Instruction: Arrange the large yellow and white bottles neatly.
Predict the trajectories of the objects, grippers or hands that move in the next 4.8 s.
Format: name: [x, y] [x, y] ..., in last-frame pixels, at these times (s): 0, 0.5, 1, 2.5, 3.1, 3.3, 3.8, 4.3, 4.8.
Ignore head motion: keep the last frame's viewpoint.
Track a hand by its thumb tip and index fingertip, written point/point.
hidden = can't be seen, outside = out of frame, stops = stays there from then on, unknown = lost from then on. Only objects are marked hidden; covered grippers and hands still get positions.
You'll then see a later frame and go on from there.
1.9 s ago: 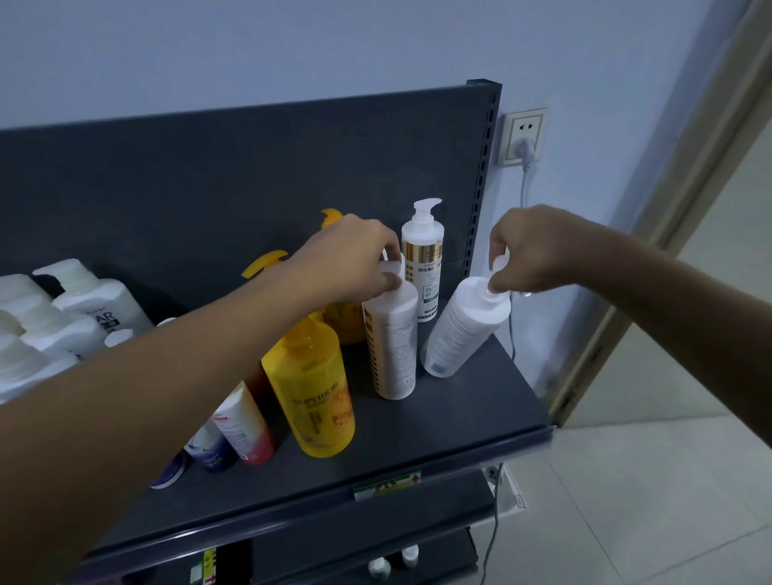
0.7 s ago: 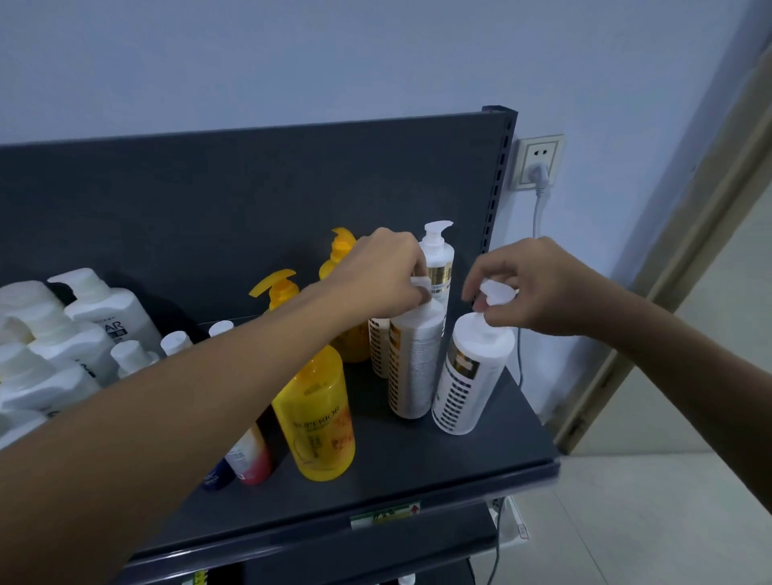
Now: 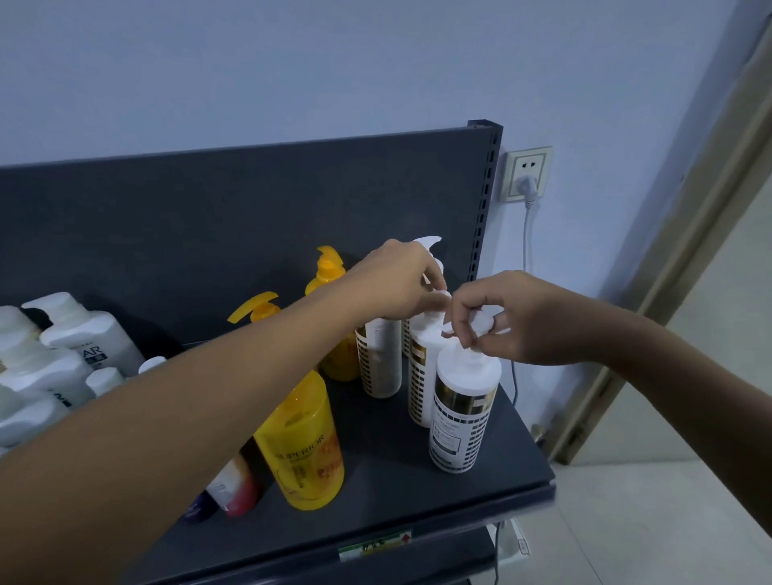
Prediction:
white pump bottle with gold band: [462, 408] [461, 404] [461, 404] [461, 404] [461, 404] [461, 404] [460, 404] [440, 408] [441, 418]
white pump bottle with gold band: [426, 365] [428, 363] [428, 363] [428, 363] [428, 363] [428, 363] [424, 370] [416, 346] [429, 332]
white pump bottle with gold band: [379, 352] [383, 335] [409, 318] [396, 342] stops
large yellow pump bottle: [300, 440] [300, 440] [300, 440] [306, 436] [330, 430] stops
large yellow pump bottle: [333, 320] [333, 320] [333, 320] [329, 300] [338, 308] stops
left hand: [452, 295]/[443, 293] [395, 283]/[387, 273] [409, 268]/[408, 245] [314, 392]/[317, 338] [367, 370]/[353, 321] [416, 318]/[398, 297] [440, 309]/[448, 289] [446, 305]/[439, 293] [408, 248]/[416, 239]
right hand: [476, 341]/[466, 344] [459, 296]/[455, 291] [450, 276]/[449, 274] [326, 259]/[325, 244] [397, 261]/[391, 246] [458, 290]/[452, 273] [463, 386]/[478, 347] [450, 370]/[451, 356] [479, 282]/[463, 273]

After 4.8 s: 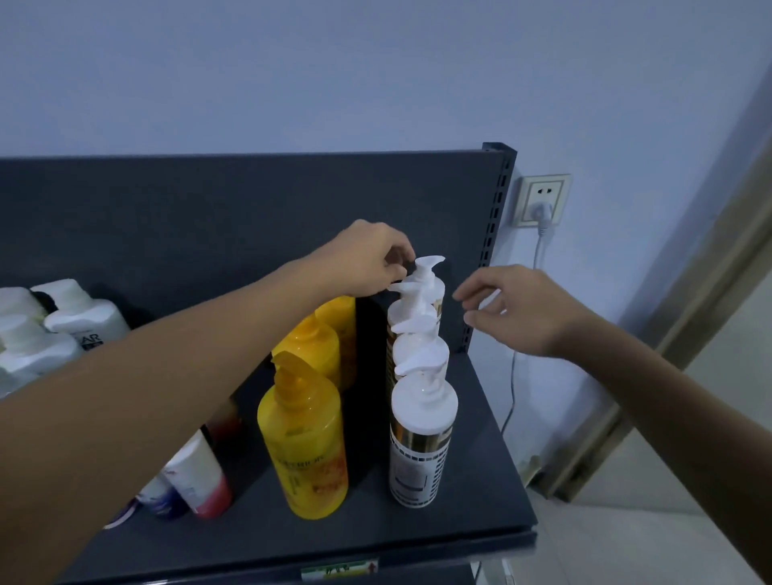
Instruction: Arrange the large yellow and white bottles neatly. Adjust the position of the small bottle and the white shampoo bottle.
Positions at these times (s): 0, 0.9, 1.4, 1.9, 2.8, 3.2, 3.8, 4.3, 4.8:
white pump bottle with gold band: [426, 287] [417, 272] [418, 275] [409, 278] [404, 289] stops
large yellow pump bottle: [304, 444] [304, 444] [304, 444] [304, 444] [312, 443] [312, 456] [324, 466] stops
large yellow pump bottle: [308, 352] [308, 352] [308, 352] [308, 352] [232, 370] [232, 375] outside stops
small white and pink Dove bottle: [197, 476] [197, 476] [197, 476] [197, 476] [197, 476] [197, 476] [197, 476] [200, 464] [215, 472]
small white and blue Dove bottle: [160, 496] [160, 496] [160, 496] [160, 496] [160, 496] [160, 496] [160, 496] [152, 469] [153, 469]
left hand: [404, 268]/[414, 259] [421, 274]/[403, 268] [419, 269]/[405, 257] [411, 264]/[391, 263] [313, 332]/[269, 320] [311, 332]/[280, 320] [134, 353]/[147, 331] [107, 444]/[143, 418] [115, 444]/[146, 416]
right hand: [471, 311]/[456, 300] [411, 308]/[423, 308] [414, 302]/[422, 304] [411, 308]/[418, 306] [274, 419]/[307, 385] [281, 428]/[309, 394] [135, 418]/[175, 356] [144, 450]/[165, 424] [158, 424]/[177, 425]

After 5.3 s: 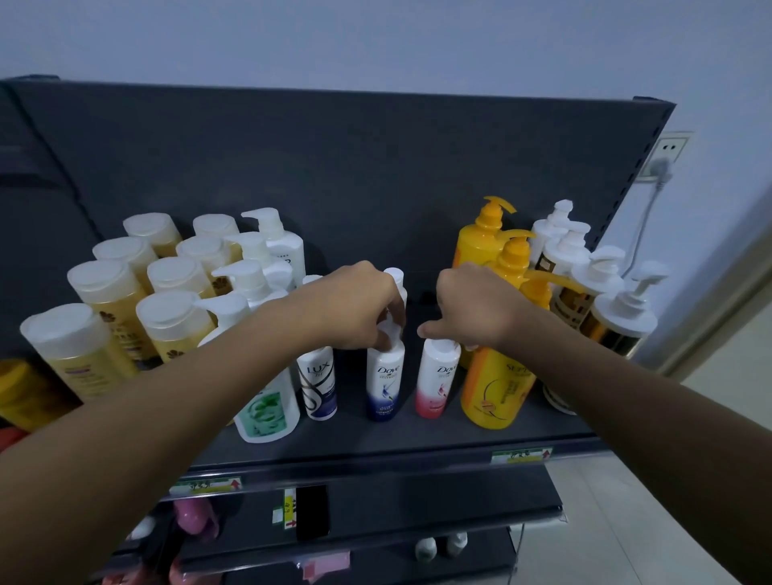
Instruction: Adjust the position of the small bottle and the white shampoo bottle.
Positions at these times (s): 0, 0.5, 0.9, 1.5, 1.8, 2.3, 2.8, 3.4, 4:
small white Dove bottle: [394, 289] [394, 289] [390, 303] [435, 311] [437, 312] [429, 317] stops
small white Dove bottle: [359, 307] [359, 307] [357, 313] [384, 307] stops
small white Lux bottle: [317, 379] [317, 379] [317, 379] [317, 379] [317, 379] [317, 379] [324, 371] [342, 370] [345, 366]
small white Lux bottle: [320, 314] [320, 314] [320, 314] [320, 314] [320, 314] [320, 314] [337, 314] [359, 314] [346, 314]
left hand: [392, 340]/[406, 322] [367, 274]/[372, 257] [365, 287]/[363, 273] [388, 287]/[400, 274] [393, 290]/[407, 276] [345, 288]/[331, 280] [333, 336]/[334, 311] [345, 335]/[362, 315] [322, 314]/[324, 285]
right hand: [416, 322]/[456, 321] [408, 276]/[418, 263] [386, 282]/[391, 266] [433, 288]/[439, 280] [434, 290]/[442, 280] [363, 249]/[371, 242] [335, 280]/[321, 279] [346, 295]/[347, 284] [327, 274]/[331, 253]

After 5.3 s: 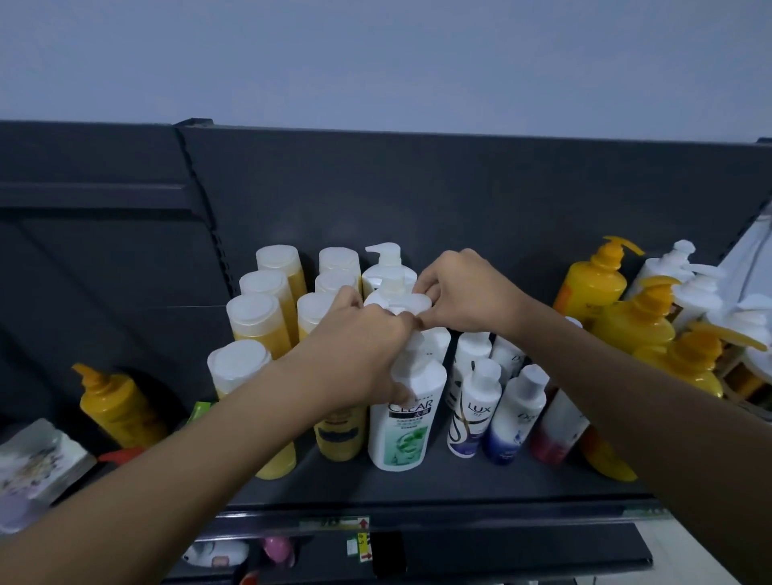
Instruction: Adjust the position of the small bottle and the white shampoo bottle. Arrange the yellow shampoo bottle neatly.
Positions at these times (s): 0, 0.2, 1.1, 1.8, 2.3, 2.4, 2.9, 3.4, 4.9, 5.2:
white Clear shampoo pump bottle: [388, 275] [388, 275] [404, 260] [413, 262] [410, 272] stops
left hand: [424, 397]/[405, 334] [418, 323]/[401, 292] [410, 288]/[405, 272] [420, 291]/[417, 273] [433, 305]/[418, 307] [442, 344]/[425, 330] [444, 365]/[444, 326] [431, 367]/[420, 319] [277, 348]/[233, 330] [253, 381]/[281, 347]
right hand: [413, 325]/[416, 312] [412, 311]/[417, 297] [409, 252]/[399, 254] [410, 261]/[406, 248] [419, 298]/[431, 299] [418, 316]/[426, 304] [428, 322]/[424, 305] [409, 304]/[414, 287] [318, 381]/[318, 335] [318, 382]/[316, 336]

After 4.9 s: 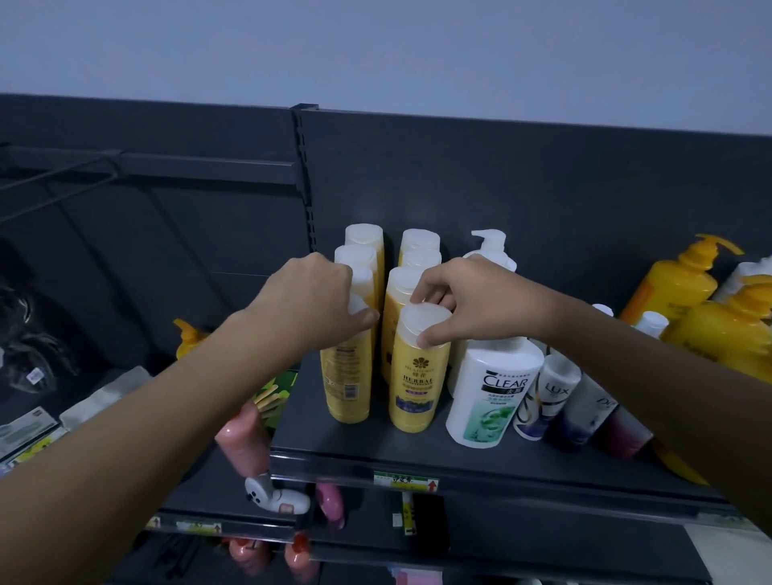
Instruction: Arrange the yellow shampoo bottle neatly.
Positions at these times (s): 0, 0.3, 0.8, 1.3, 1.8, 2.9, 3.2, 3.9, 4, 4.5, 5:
yellow shampoo bottle with white cap: [402, 296] [402, 296] [402, 296] [405, 294] [408, 297] [418, 299] stops
left hand: [379, 309]/[337, 292] [359, 335]/[382, 308] [343, 330]/[378, 294] [369, 274]/[374, 257] [363, 291]/[376, 266] [377, 249]/[375, 237] [377, 261]/[382, 246] [377, 254]/[390, 247] [378, 254]/[390, 246] [394, 236]/[381, 227] [386, 229]/[385, 226]
right hand: [416, 342]/[413, 303] [415, 343]/[412, 303] [418, 342]/[412, 302] [400, 287]/[403, 268] [408, 290]/[406, 268] [417, 230]/[410, 212] [419, 264]/[395, 245] [418, 266]/[408, 245] [417, 268]/[408, 247] [415, 234]/[402, 219] [436, 233]/[400, 235]

